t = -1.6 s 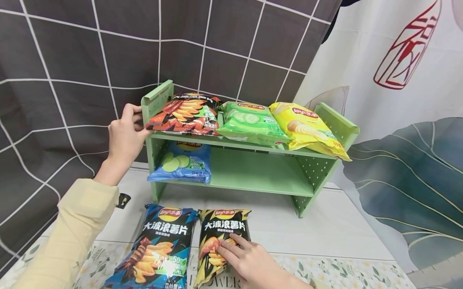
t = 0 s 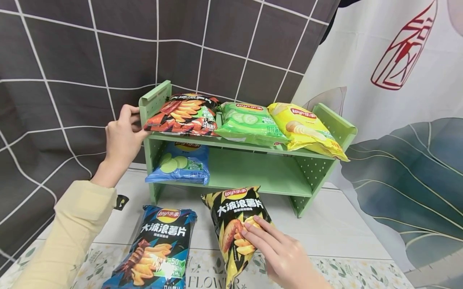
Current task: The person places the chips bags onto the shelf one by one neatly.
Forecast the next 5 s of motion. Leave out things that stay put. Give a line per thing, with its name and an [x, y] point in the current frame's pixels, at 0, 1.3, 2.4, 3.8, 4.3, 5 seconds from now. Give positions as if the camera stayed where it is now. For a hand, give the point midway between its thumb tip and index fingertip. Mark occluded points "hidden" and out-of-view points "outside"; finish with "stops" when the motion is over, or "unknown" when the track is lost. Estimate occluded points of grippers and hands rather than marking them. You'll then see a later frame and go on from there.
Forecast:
black and yellow chips bag: [239, 226] [252, 191] [241, 180] [234, 167] [230, 167] [230, 167]
right hand: [259, 242] [269, 201] [256, 194] [243, 179] [238, 178] [232, 182]

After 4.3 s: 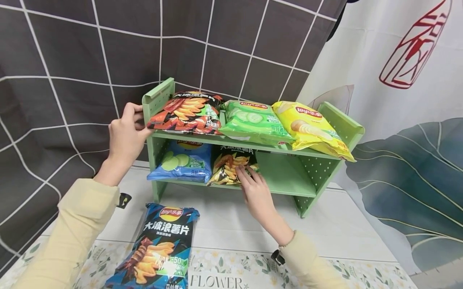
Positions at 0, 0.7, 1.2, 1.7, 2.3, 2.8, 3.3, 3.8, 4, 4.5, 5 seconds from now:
right hand: [241, 177] [236, 182] [231, 185] [218, 197] [186, 231] [170, 262] [173, 266] [169, 270] [167, 273] [168, 268] [171, 255]

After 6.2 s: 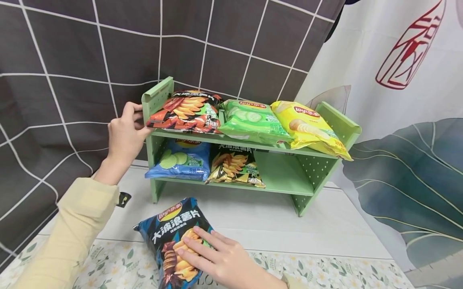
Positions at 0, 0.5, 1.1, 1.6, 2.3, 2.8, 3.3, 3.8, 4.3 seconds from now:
black and blue chips bag: [180, 243] [197, 239] [243, 204] [267, 186] [289, 177] [288, 175] [286, 175] [286, 172] hidden
right hand: [187, 262] [210, 266] [264, 217] [291, 198] [311, 187] [308, 185] [305, 187] [302, 185] unknown

